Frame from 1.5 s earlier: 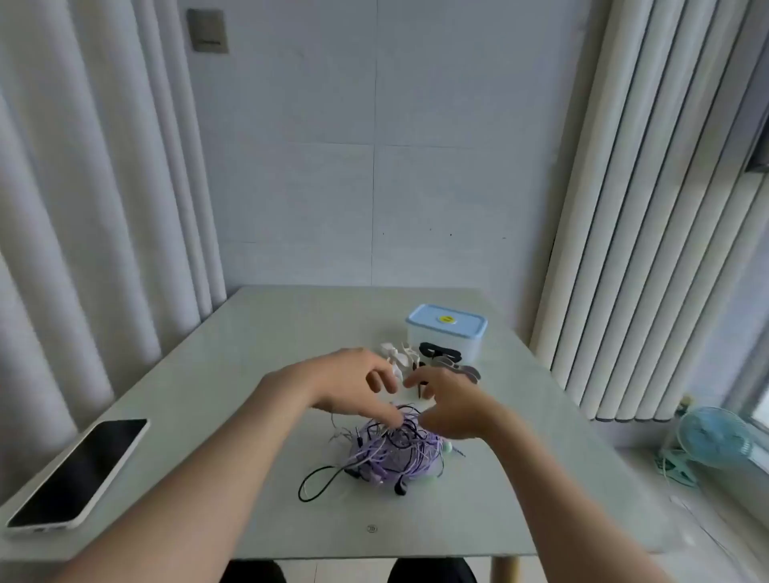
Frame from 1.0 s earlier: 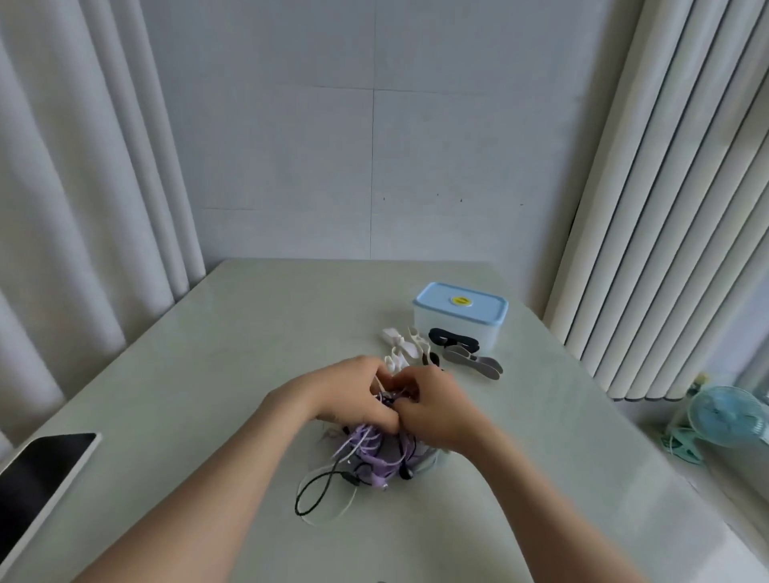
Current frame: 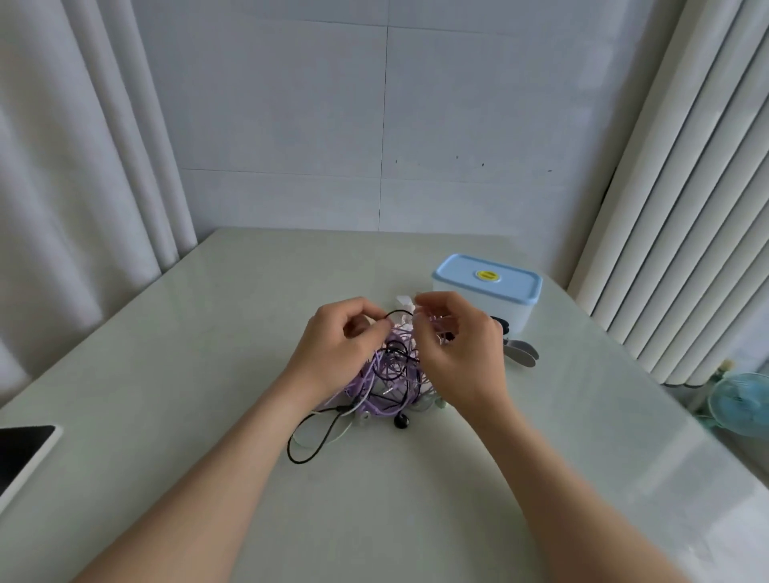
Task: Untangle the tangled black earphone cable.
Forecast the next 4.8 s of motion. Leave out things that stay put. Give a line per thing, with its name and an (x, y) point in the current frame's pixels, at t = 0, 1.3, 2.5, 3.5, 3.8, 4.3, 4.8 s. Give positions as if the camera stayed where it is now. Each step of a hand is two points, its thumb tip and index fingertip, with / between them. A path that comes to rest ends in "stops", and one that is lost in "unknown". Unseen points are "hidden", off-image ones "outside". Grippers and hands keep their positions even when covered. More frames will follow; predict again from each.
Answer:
black earphone cable: (387, 373) (389, 358) (366, 342) (380, 334) (378, 326) (369, 321) (376, 318)
tangled bunch of purple and pale green earphones: (387, 375) (386, 367) (363, 373) (383, 356) (374, 355) (377, 343) (378, 351)
left hand: (387, 325)/(391, 329) (382, 315)/(356, 335) (336, 323)/(368, 316) (356, 354)/(358, 344) (354, 345)/(357, 349) (348, 343)/(376, 328) (363, 325)/(371, 332)
right hand: (421, 314)/(417, 303) (442, 298)/(442, 300) (352, 398)/(363, 401) (427, 308)/(428, 295) (402, 355)/(384, 350) (394, 351)/(392, 305) (399, 333)/(393, 335)

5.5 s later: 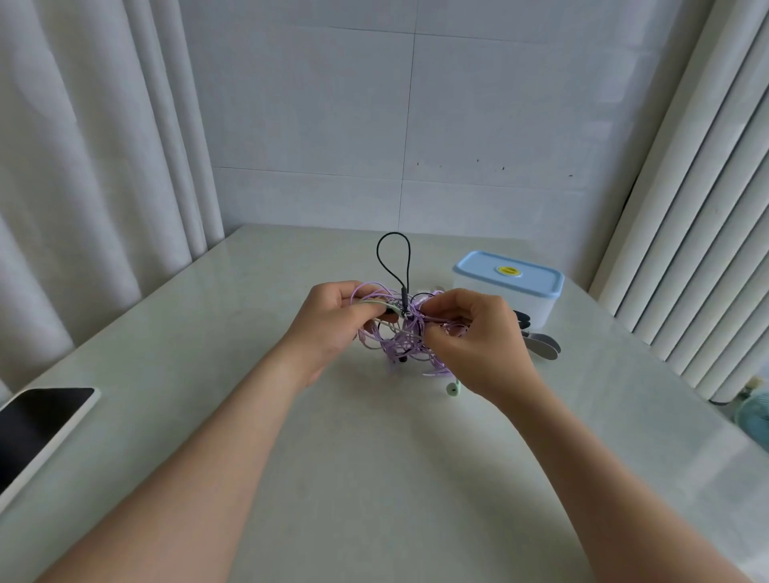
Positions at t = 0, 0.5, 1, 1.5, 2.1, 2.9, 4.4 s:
black earphone cable: (405, 296) (407, 291) (407, 294) (410, 292) (400, 298) (415, 301) (432, 315)
tangled bunch of purple and pale green earphones: (406, 327) (404, 326) (403, 332) (403, 325) (402, 332) (401, 335) (420, 338)
left hand: (380, 306)/(395, 303) (383, 305)/(387, 300) (382, 311)/(385, 312) (385, 309)/(390, 304) (371, 305)/(376, 312) (406, 336)/(395, 313) (426, 341)/(412, 326)
right hand: (435, 329)/(421, 314) (444, 319)/(422, 293) (446, 308)/(421, 300) (432, 324)/(432, 299) (439, 326)/(423, 322) (413, 335)/(416, 333) (467, 277)/(461, 282)

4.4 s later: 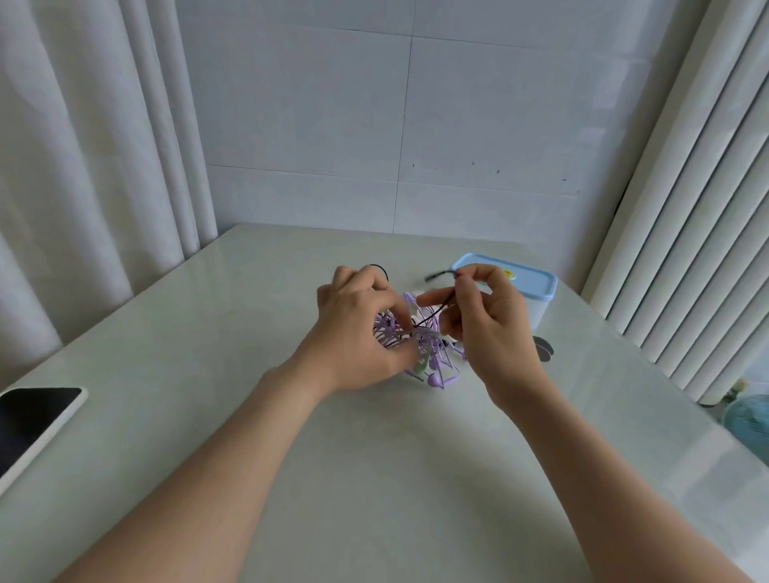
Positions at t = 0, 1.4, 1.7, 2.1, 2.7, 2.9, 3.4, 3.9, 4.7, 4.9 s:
black earphone cable: (427, 316) (404, 300) (401, 306) (406, 314) (412, 319) (412, 320) (416, 312) (421, 307) (424, 311) (399, 313)
tangled bunch of purple and pale green earphones: (415, 339) (398, 329) (397, 330) (402, 334) (403, 332) (405, 334) (410, 328) (405, 328) (364, 317) (367, 317)
left hand: (420, 342)/(407, 326) (353, 288)/(311, 277) (357, 296)/(342, 333) (366, 322)/(338, 340) (378, 335)/(374, 346) (388, 334)/(390, 339) (422, 312)/(384, 333) (378, 307)/(363, 321) (331, 294)/(320, 281) (371, 290)/(348, 290)
right hand: (462, 278)/(456, 283) (429, 316)/(428, 305) (431, 329)/(428, 314) (455, 327)/(432, 316) (421, 342)/(430, 323) (433, 338)/(417, 326) (443, 288)/(437, 291) (463, 280)/(456, 288) (484, 323)/(484, 337) (475, 335)/(471, 295)

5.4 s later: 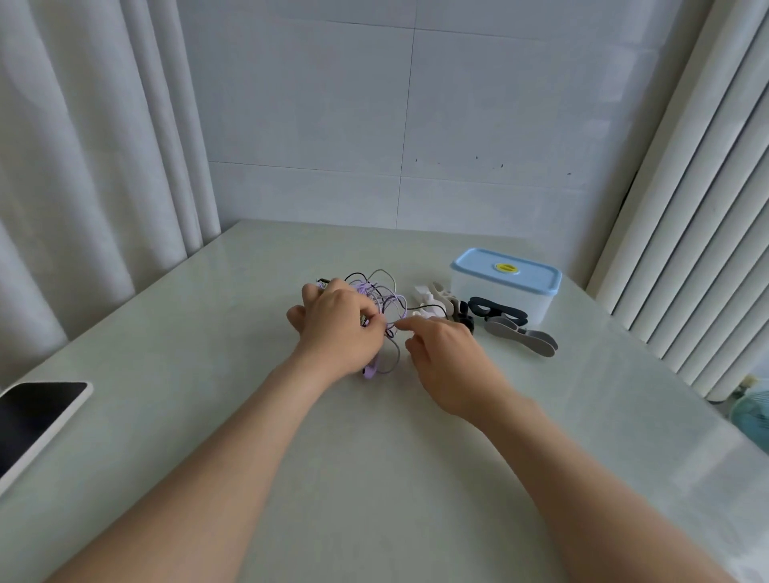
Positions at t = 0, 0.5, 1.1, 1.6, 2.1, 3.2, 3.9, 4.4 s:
black earphone cable: (406, 308) (410, 319) (423, 332) (410, 316) (423, 296) (409, 327) (435, 353) (439, 368)
tangled bunch of purple and pale green earphones: (373, 319) (384, 326) (384, 327) (376, 321) (362, 307) (371, 320) (365, 314) (363, 322)
left hand: (380, 312)/(378, 327) (408, 303)/(409, 322) (375, 310)/(400, 294) (391, 326)/(377, 310) (344, 336)/(340, 285) (394, 321)/(379, 287) (368, 329)/(363, 285) (327, 284)/(334, 292)
right hand: (412, 340)/(396, 322) (419, 328)/(415, 328) (440, 309)/(435, 316) (431, 302)/(414, 311) (479, 276)/(461, 294) (440, 277)/(425, 303) (507, 262)/(503, 272) (496, 343)/(473, 320)

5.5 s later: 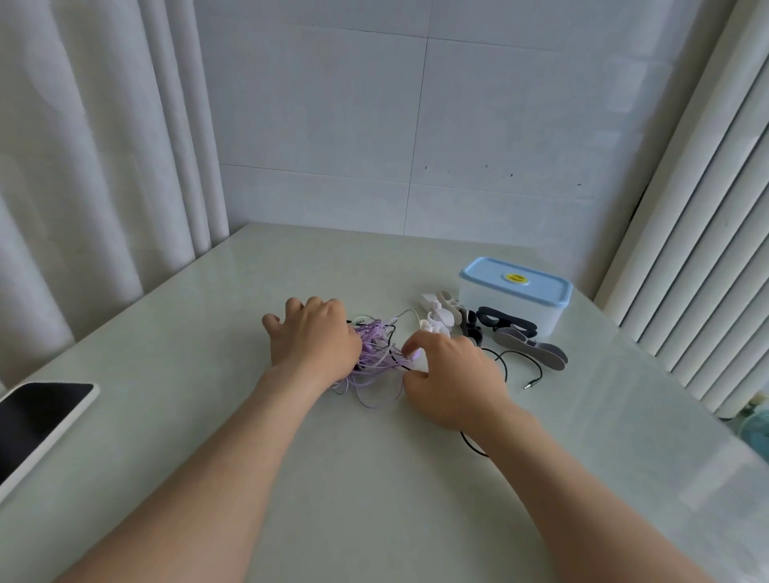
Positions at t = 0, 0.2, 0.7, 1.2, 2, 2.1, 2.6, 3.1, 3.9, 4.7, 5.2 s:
black earphone cable: (415, 369) (411, 367) (430, 308) (432, 325) (406, 342) (413, 328) (449, 337) (439, 366) (455, 330) (460, 350) (540, 359)
tangled bunch of purple and pale green earphones: (367, 352) (367, 354) (383, 350) (369, 345) (329, 344) (329, 343) (347, 349) (350, 351) (352, 353) (363, 358) (370, 359)
left hand: (335, 325)/(336, 320) (347, 318)/(348, 320) (384, 278)/(387, 277) (361, 296)/(377, 282) (358, 312)/(380, 307) (392, 311)/(405, 310) (413, 352)/(413, 314) (404, 355)/(414, 299) (404, 359)/(406, 266) (381, 308)/(385, 315) (362, 334)/(412, 285)
right hand: (414, 368)/(402, 345) (424, 368)/(410, 348) (441, 301)/(443, 292) (460, 285)/(449, 291) (413, 339)/(414, 348) (427, 321)/(422, 331) (494, 280)/(482, 292) (417, 353)/(431, 361) (478, 277)/(472, 290) (442, 367)/(478, 328) (429, 337)/(412, 315)

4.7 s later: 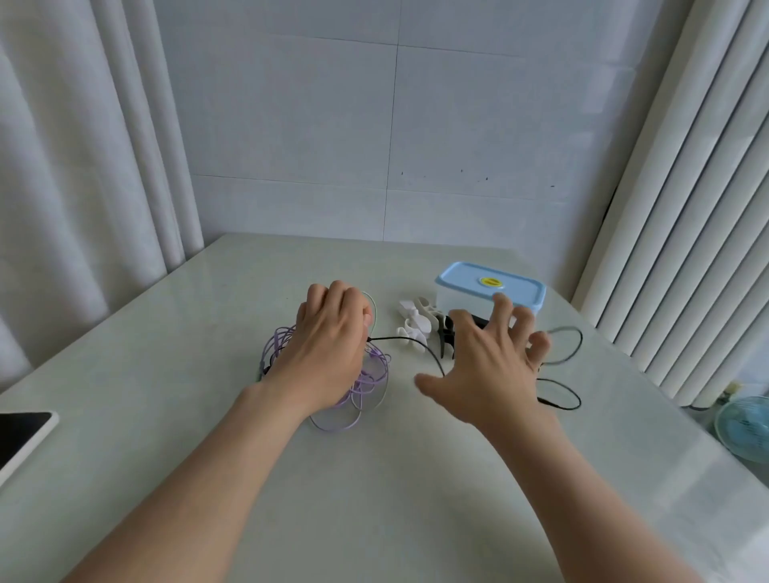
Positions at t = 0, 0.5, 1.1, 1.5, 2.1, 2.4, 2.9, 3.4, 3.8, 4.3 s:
black earphone cable: (435, 358) (511, 365) (505, 387) (518, 395) (514, 390) (517, 390) (488, 387) (488, 387) (514, 391) (512, 391)
tangled bunch of purple and pale green earphones: (336, 370) (343, 371) (355, 373) (361, 372) stops
left hand: (354, 319)/(358, 326) (335, 347)/(384, 295) (382, 325)/(380, 305) (359, 333)/(362, 320) (384, 377)/(360, 333) (383, 367)/(348, 340) (359, 351)/(354, 339) (361, 320)/(360, 326) (366, 332)/(368, 344) (369, 364)/(369, 347)
right hand: (417, 376)/(452, 335) (401, 348)/(384, 325) (420, 336)/(402, 342) (395, 343)/(417, 357) (388, 362)/(381, 353) (403, 339)/(404, 343) (464, 301)/(460, 295) (446, 337)/(431, 323) (405, 344)/(393, 337) (392, 351)/(396, 354)

